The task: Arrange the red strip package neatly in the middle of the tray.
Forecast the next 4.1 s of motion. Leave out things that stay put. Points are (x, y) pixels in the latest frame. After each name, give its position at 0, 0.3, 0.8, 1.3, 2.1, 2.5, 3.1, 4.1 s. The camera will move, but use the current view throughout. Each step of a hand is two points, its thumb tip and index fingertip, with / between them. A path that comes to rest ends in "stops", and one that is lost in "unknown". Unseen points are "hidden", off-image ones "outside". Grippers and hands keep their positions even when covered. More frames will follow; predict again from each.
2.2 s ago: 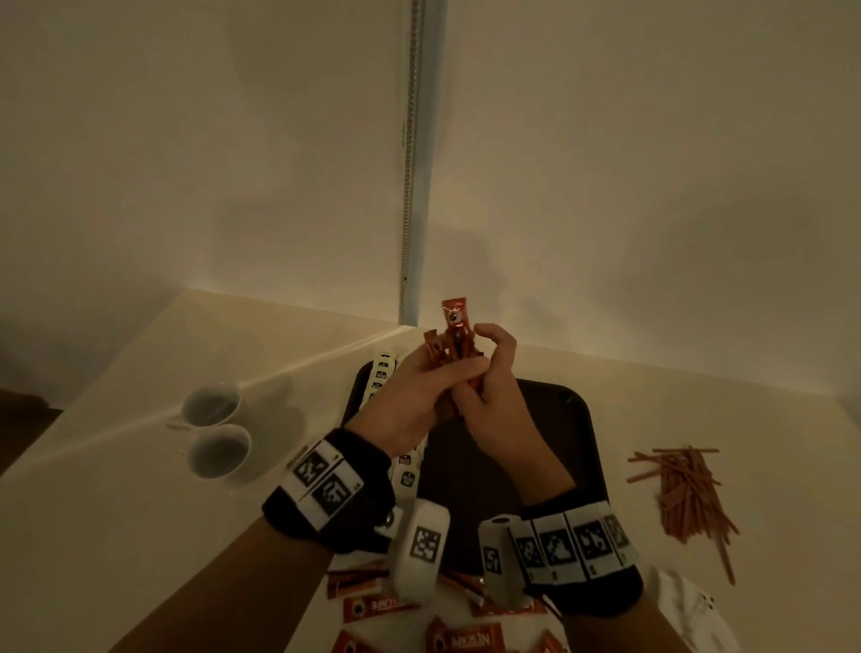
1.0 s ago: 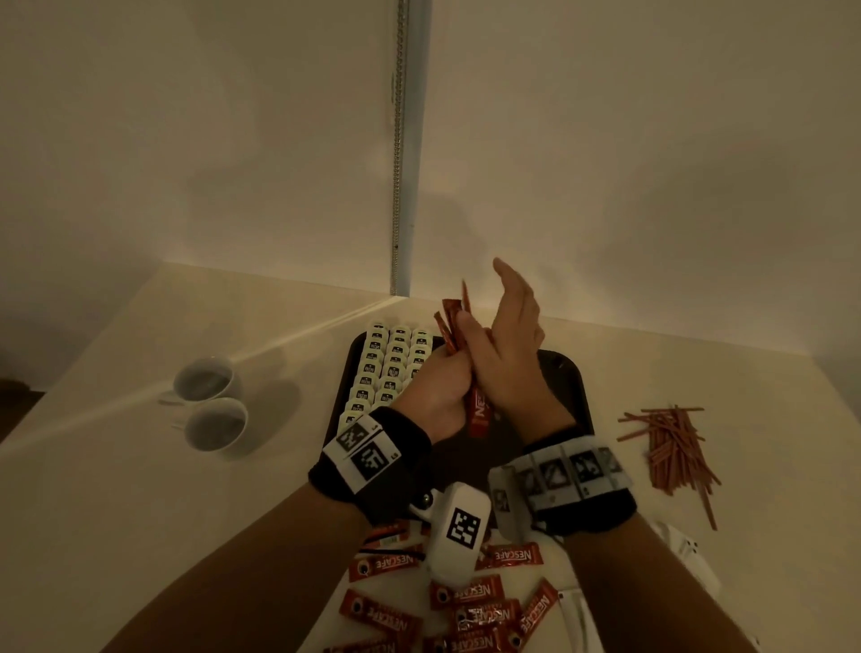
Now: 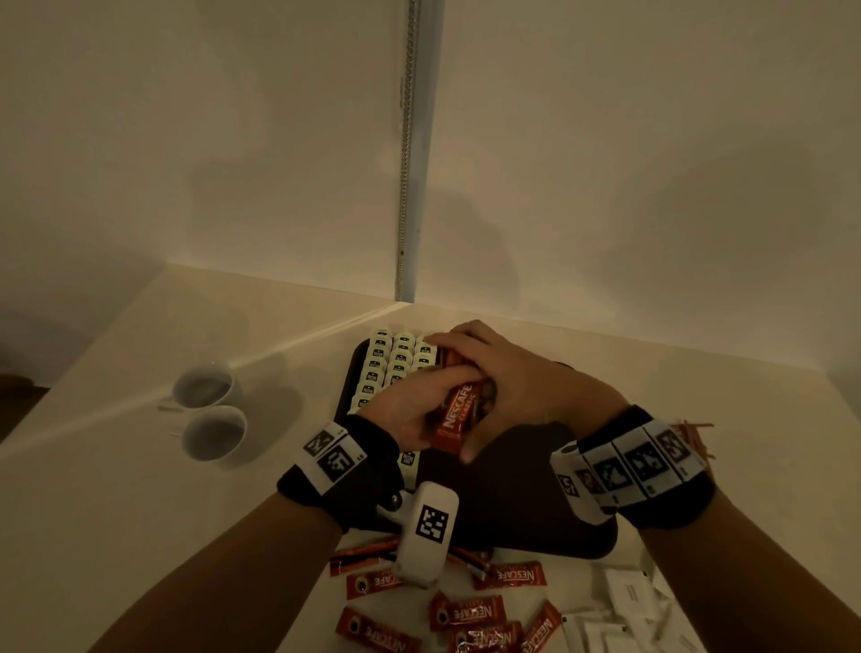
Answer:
bunch of red Nescafe sachets: (459, 401) (434, 352) (416, 322) (413, 326) (404, 325) (351, 348) (350, 370) (383, 320)
red Nescafe sachet: hidden (457, 394) (465, 332) (464, 335) (454, 349) (489, 350) (466, 363) hidden
left hand: (484, 369)/(497, 375) (463, 331)/(473, 347) (456, 341)/(446, 331) (452, 336)/(446, 334) (434, 334)/(426, 336) (382, 338)/(382, 348) (372, 366)/(380, 373) (416, 330)/(418, 327)
right hand: (463, 453)/(427, 336) (446, 362)/(452, 340) (485, 340)/(482, 330) (467, 340)/(473, 326) (483, 353)/(480, 346) (518, 363)/(515, 355) (490, 368)/(496, 364) (464, 331)/(461, 317)

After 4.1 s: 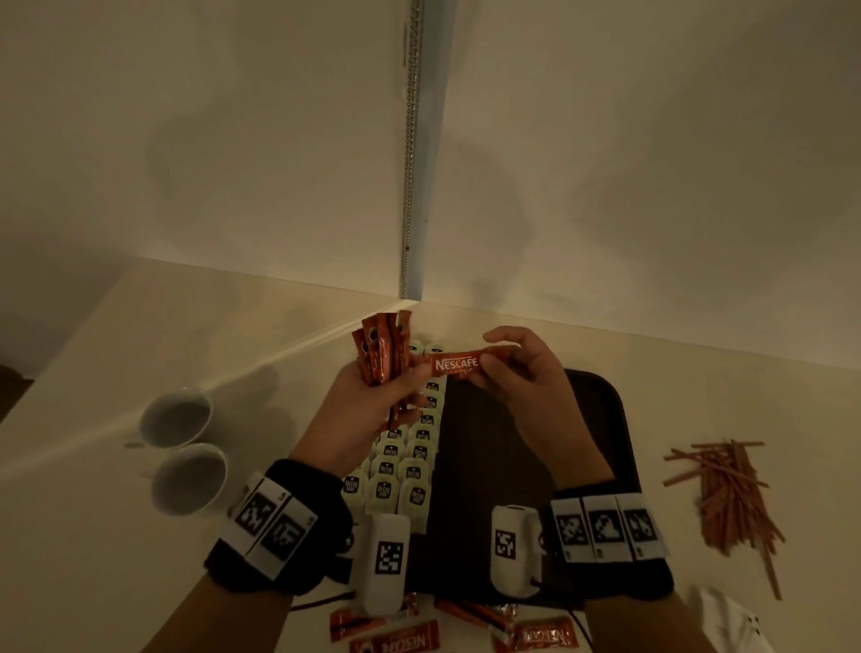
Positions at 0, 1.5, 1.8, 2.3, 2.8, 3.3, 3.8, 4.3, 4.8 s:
bunch of red Nescafe sachets: (385, 353) (345, 357) (351, 365) (367, 370) (390, 370) (377, 341) (369, 343) (348, 357) (349, 370)
red Nescafe sachet: (461, 362) (499, 363) (478, 387) (478, 380) hidden hidden hidden (480, 377) (480, 377)
red Nescafe sachet: hidden hidden hidden hidden (425, 364) (436, 372) (433, 370) (493, 366) (480, 386)
left hand: (427, 366)/(429, 359) (375, 351)/(378, 357) (380, 376)/(378, 378) (387, 378)/(396, 373) (423, 390)/(411, 387) (414, 358)/(411, 349) (412, 362)/(404, 356) (390, 373)/(385, 370) (385, 382)/(385, 379)
right hand: (486, 361)/(482, 343) (531, 374)/(528, 367) (506, 389)/(510, 380) (505, 380)/(512, 373) (445, 337)/(440, 341) (455, 377)/(446, 360) (450, 371)/(447, 358) (524, 368)/(521, 361) (504, 387)/(507, 379)

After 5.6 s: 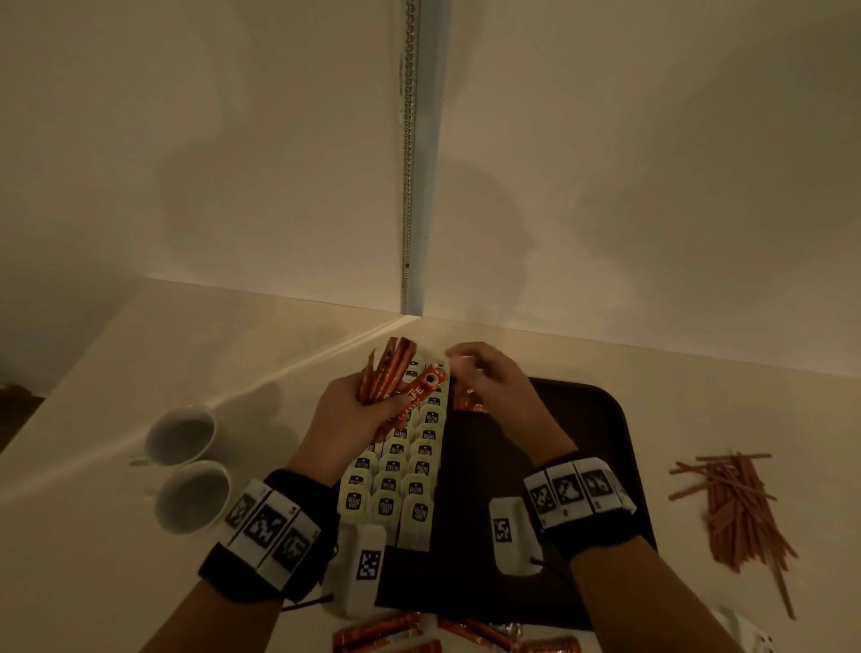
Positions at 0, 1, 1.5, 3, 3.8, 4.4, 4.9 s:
bunch of red Nescafe sachets: (386, 374) (357, 360) (349, 371) (379, 379) (364, 350) (366, 360) (349, 369)
red Nescafe sachet: (421, 386) (427, 384) (492, 395) (477, 408) hidden hidden (481, 405)
red Nescafe sachet: hidden hidden hidden hidden (426, 387) (427, 382) (487, 389)
left hand: (405, 394)/(405, 386) (399, 382)/(395, 375) (385, 386)/(385, 388) (399, 397)/(404, 388) (396, 359)/(402, 363) (415, 387)/(413, 370) (379, 383)/(384, 383)
right hand: (450, 360)/(447, 358) (447, 383)/(435, 371) (518, 397)/(515, 391) (498, 387)/(507, 384) (454, 380)/(439, 370) (449, 382)/(439, 361) (513, 393)/(510, 388)

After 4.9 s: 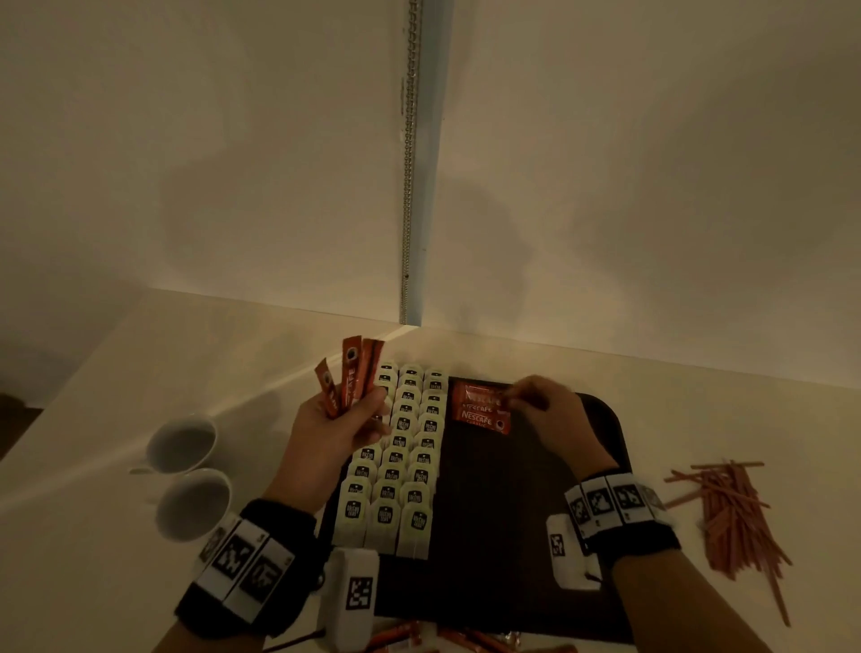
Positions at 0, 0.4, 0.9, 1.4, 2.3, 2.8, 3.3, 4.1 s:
bunch of red Nescafe sachets: (351, 378) (344, 397) (353, 395) (359, 396) (359, 374) (385, 380) (369, 377) (353, 399)
red Nescafe sachet: (486, 399) (484, 425) (479, 423) (478, 424) hidden hidden (477, 425) (477, 425)
red Nescafe sachet: hidden hidden hidden (396, 389) (435, 400) (424, 403) (438, 392) (477, 427)
left hand: (380, 392)/(384, 392) (368, 414)/(376, 409) (365, 413)/(382, 402) (377, 412)/(387, 402) (395, 383)/(404, 376) (424, 403)/(420, 394) (409, 394)/(410, 395) (359, 398)/(373, 396)
right hand: (511, 403)/(508, 398) (506, 428)/(506, 421) (501, 424)/(507, 415) (504, 424)/(508, 415) (451, 413)/(441, 383) (439, 404)/(428, 387) (475, 392)/(462, 380) (502, 434)/(504, 423)

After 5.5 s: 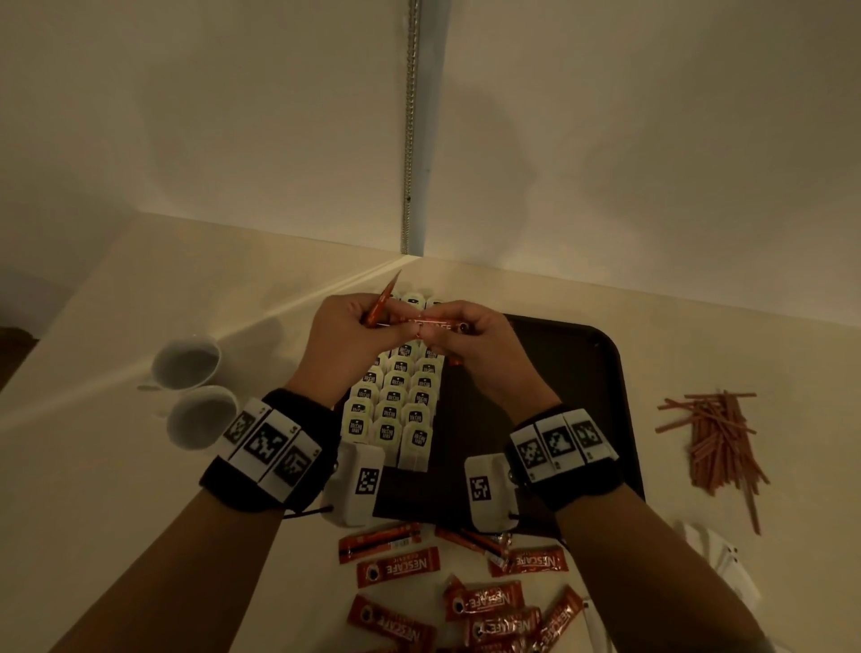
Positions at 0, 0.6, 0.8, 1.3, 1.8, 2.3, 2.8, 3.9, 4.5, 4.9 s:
red Nescafe sachet: (433, 323) (427, 326) (431, 326) (491, 370) (479, 364) (476, 366) hidden (478, 366) stops
red Nescafe sachet: (382, 299) (375, 305) (372, 304) (366, 331) (374, 336) (407, 340) (436, 339) (431, 313) (484, 380) (479, 371)
left hand: (420, 326)/(417, 311) (416, 331)/(411, 311) (408, 331)/(405, 311) (356, 319)/(369, 343) (352, 347)/(378, 344) (392, 358)/(395, 335) (430, 340)/(445, 317) (412, 303)/(416, 298) (294, 436)/(310, 426) (255, 475)/(273, 464)
right hand: (424, 333)/(422, 316) (454, 324)/(449, 311) (467, 324)/(454, 312) (519, 371)/(513, 363) (509, 363)/(508, 355) (506, 361)/(512, 354) (453, 331)/(440, 323) (465, 318)/(456, 305) (510, 382)/(507, 374) (505, 372)/(504, 363)

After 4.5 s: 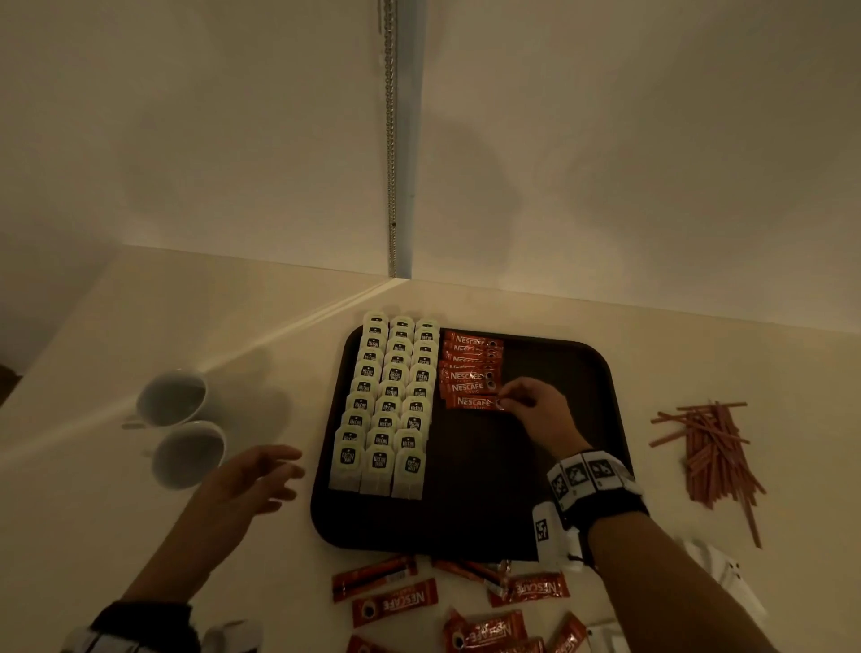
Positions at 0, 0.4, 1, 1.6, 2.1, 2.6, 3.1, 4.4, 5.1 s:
small bunch of red Nescafe sachets: (393, 603) (393, 603) (393, 603) outside (342, 620) (317, 586) (307, 397) (392, 360) (368, 379)
left hand: (282, 471)/(298, 460) (243, 513)/(261, 501) (223, 530)/(244, 519) outside/(172, 647) outside (148, 630)/(173, 618) (326, 408)/(376, 386) (434, 376)/(431, 368) (410, 379)/(412, 378)
right hand: (502, 403)/(499, 394) (496, 392)/(495, 383) (498, 391)/(504, 380) outside/(346, 587) (351, 644)/(338, 574) (340, 603)/(325, 565) (321, 445)/(315, 389) (454, 380)/(456, 362) (484, 366)/(474, 358)

